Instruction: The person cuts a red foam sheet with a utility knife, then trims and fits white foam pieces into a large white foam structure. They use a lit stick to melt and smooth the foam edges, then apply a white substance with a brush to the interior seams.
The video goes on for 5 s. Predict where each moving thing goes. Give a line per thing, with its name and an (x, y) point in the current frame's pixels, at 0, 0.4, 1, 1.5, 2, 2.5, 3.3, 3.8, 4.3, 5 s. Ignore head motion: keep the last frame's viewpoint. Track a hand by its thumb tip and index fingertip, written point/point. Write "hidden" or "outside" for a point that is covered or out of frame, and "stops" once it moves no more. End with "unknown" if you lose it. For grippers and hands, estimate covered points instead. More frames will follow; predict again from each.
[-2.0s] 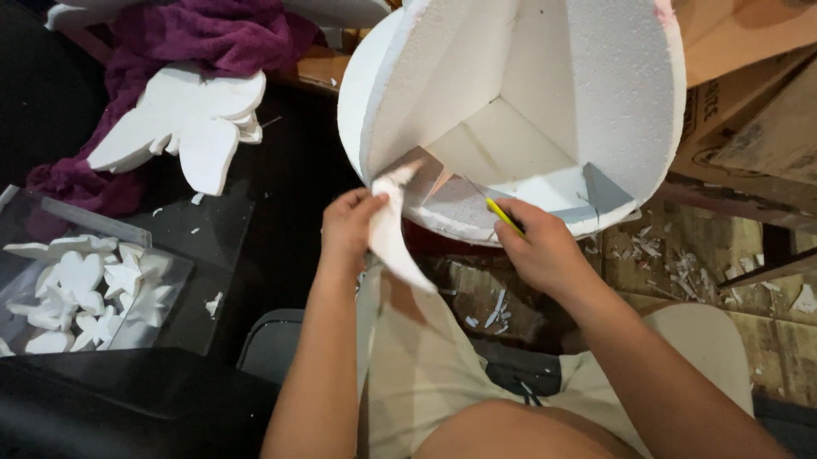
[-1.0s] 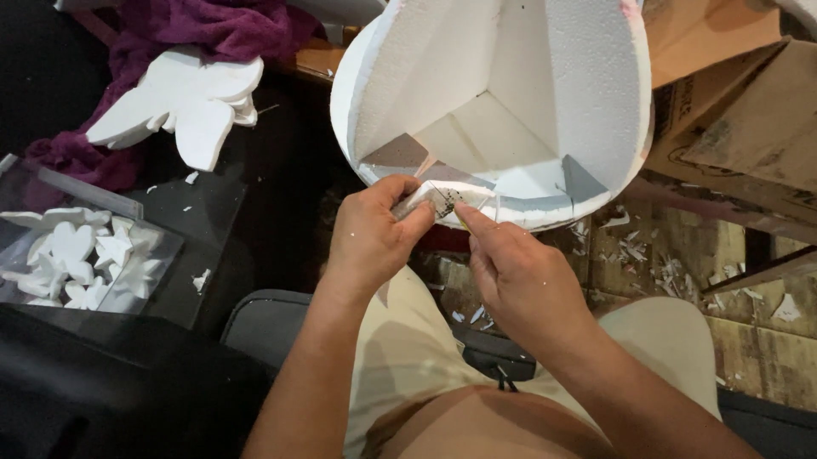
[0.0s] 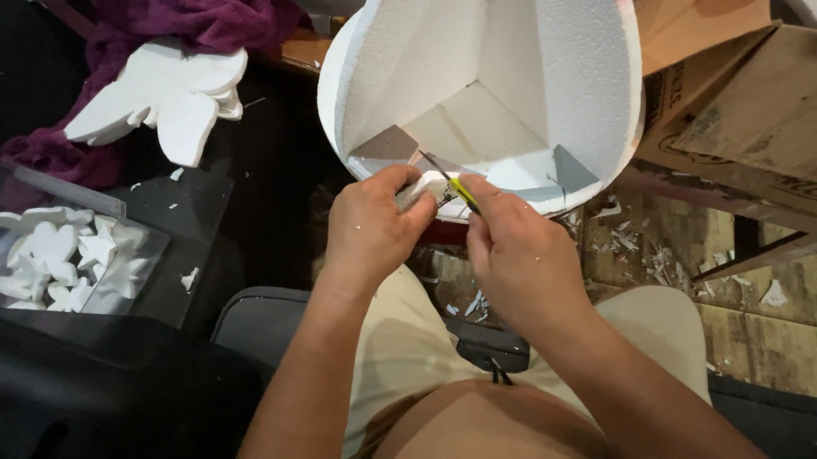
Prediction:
yellow utility knife: (460, 190) (444, 191) (460, 103) (522, 136) (563, 169) (438, 160) (417, 154) (416, 156) (419, 154) (413, 152)
curved white foam piece: (428, 190) (420, 186) (438, 110) (445, 71) (450, 145) (398, 184) (386, 171) stops
left hand: (430, 195)/(418, 178) (423, 191)/(415, 173) (453, 117)/(440, 103) (466, 46)/(457, 45) (456, 97)/(450, 57) (366, 163)/(361, 166) (353, 157)/(339, 148) (347, 149)/(343, 137) (352, 155)/(348, 141) (355, 150)/(347, 138)
right hand: (476, 220)/(467, 184) (473, 233)/(456, 193) (478, 139)/(469, 104) (534, 173)/(521, 130) (549, 211)/(536, 191) (427, 199)/(432, 175) (404, 190)/(414, 169) (403, 193)/(412, 171) (405, 192)/(413, 172) (408, 183)/(408, 167)

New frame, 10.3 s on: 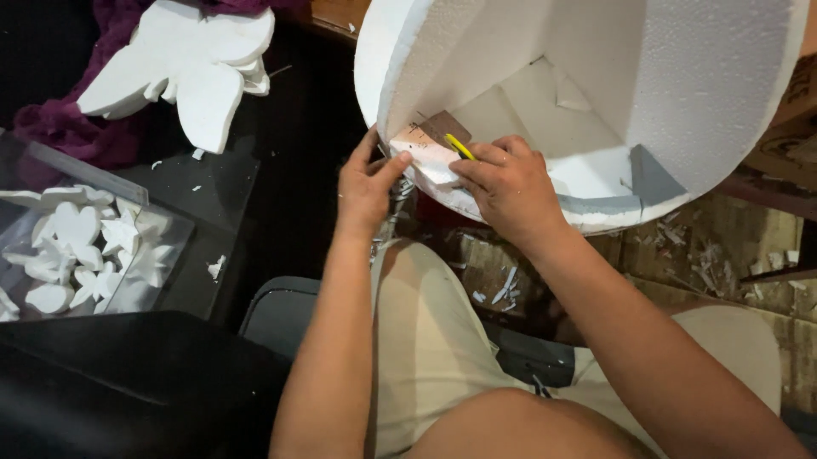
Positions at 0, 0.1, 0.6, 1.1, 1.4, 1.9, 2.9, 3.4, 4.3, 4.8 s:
yellow utility knife: (458, 147) (458, 146) (461, 148) (497, 147) (490, 144) (565, 110) (436, 123) (433, 121) (426, 127) (424, 125)
curved white foam piece: (428, 158) (428, 158) (424, 158) (446, 167) (443, 166) (453, 165) (452, 174) (457, 177) (451, 178) (447, 178)
left hand: (415, 153)/(385, 126) (419, 150)/(379, 126) (443, 167)/(411, 176) (449, 161)/(430, 176) (447, 159)/(430, 174) (445, 155)/(427, 175) (453, 155)/(438, 167) (449, 159)/(434, 172) stops
right hand: (460, 176)/(457, 170) (458, 177)/(458, 171) (458, 178)/(456, 171) (499, 176)/(489, 164) (493, 175)/(484, 165) (584, 146)/(557, 129) (466, 126)/(451, 117) (468, 112)/(444, 106) stops

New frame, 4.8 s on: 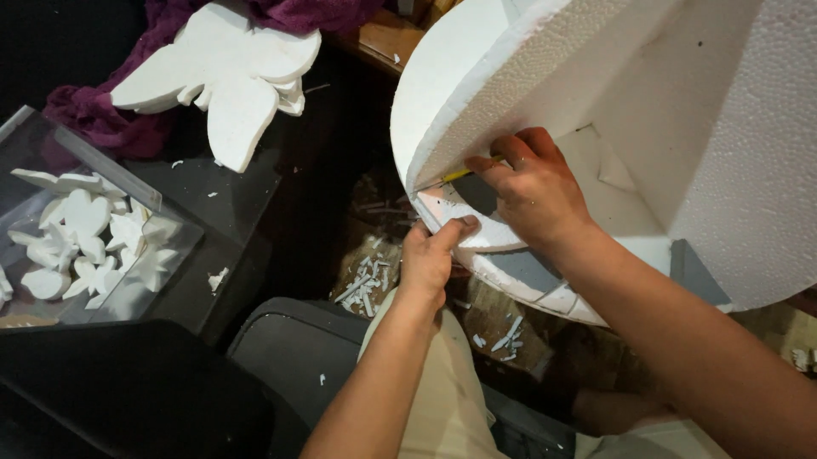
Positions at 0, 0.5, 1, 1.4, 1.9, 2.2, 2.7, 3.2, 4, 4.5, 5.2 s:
yellow utility knife: (456, 175) (462, 172) (466, 171) (475, 171) (477, 175) (476, 208) (550, 322) (575, 378) (614, 449) (609, 421) (571, 330)
curved white foam piece: (470, 228) (470, 227) (469, 225) (470, 227) (464, 236) (439, 264) (466, 319) (478, 397) (491, 458) outside (455, 229)
left hand: (473, 210)/(457, 216) (472, 210)/(457, 216) (471, 215)/(454, 217) (466, 215)/(450, 218) (459, 214)/(412, 208) (433, 228)/(423, 221) (503, 263)/(504, 269) (546, 346)/(551, 332) (570, 404)/(573, 381) outside/(588, 454) (417, 202)/(408, 202)
right hand: (504, 172)/(476, 163) (504, 172)/(479, 161) (507, 173)/(490, 159) (516, 170)/(497, 158) (514, 172)/(499, 164) (515, 220)/(502, 210) (561, 361)/(567, 325) (583, 418)/(593, 388) outside outside/(631, 437) (570, 377)/(553, 355)

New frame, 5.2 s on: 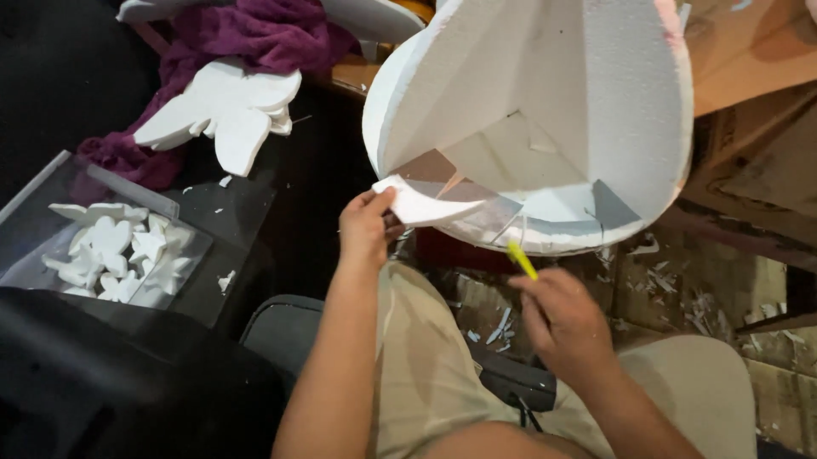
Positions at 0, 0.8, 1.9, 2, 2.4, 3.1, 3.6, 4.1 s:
yellow utility knife: (522, 259) (466, 165) (475, 165) (475, 164) (477, 163) (494, 161) (490, 160) (492, 153)
curved white foam piece: (425, 208) (425, 193) (430, 193) (429, 193) (432, 194) stops
left hand: (391, 188)/(384, 191) (394, 179)/(377, 175) (390, 174)/(381, 163) (391, 174)/(381, 162) (407, 179)/(380, 161) (408, 175)/(380, 163) (409, 171)/(381, 161) (408, 168)/(379, 158)
right hand: (529, 298)/(511, 282) (461, 203)/(465, 187) (457, 208)/(471, 191) (457, 207)/(471, 190) (457, 209)/(473, 189) (469, 205)/(485, 186) (470, 204)/(485, 184) (473, 196)/(485, 175)

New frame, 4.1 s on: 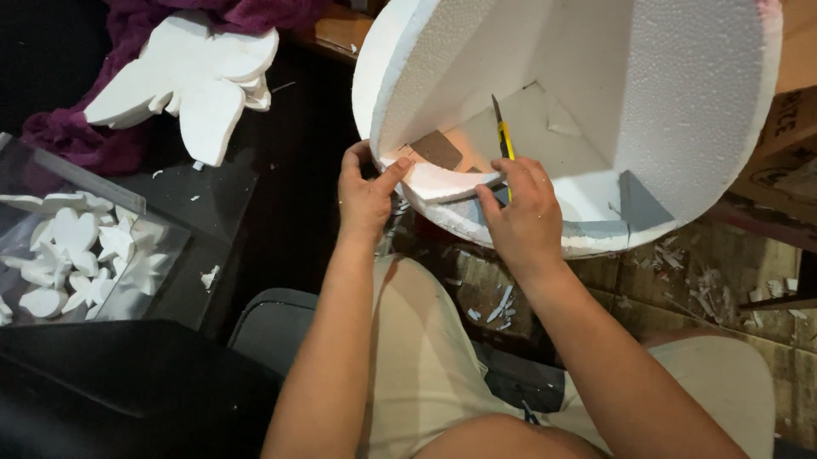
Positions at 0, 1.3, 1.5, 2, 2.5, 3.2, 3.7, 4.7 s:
yellow utility knife: (506, 140) (509, 143) (507, 142) (505, 138) (501, 139) (498, 139) (493, 145) (430, 170)
left hand: (407, 155)/(374, 141) (408, 159)/(375, 176) (408, 158)/(374, 175) (410, 157)/(372, 169) stops
right hand: (482, 190)/(497, 167) (486, 190)/(502, 166) (487, 187)/(501, 164) (485, 187)/(499, 163) (486, 187)/(497, 163) (477, 188)/(493, 164) (475, 188)/(490, 167) (437, 214)/(430, 193)

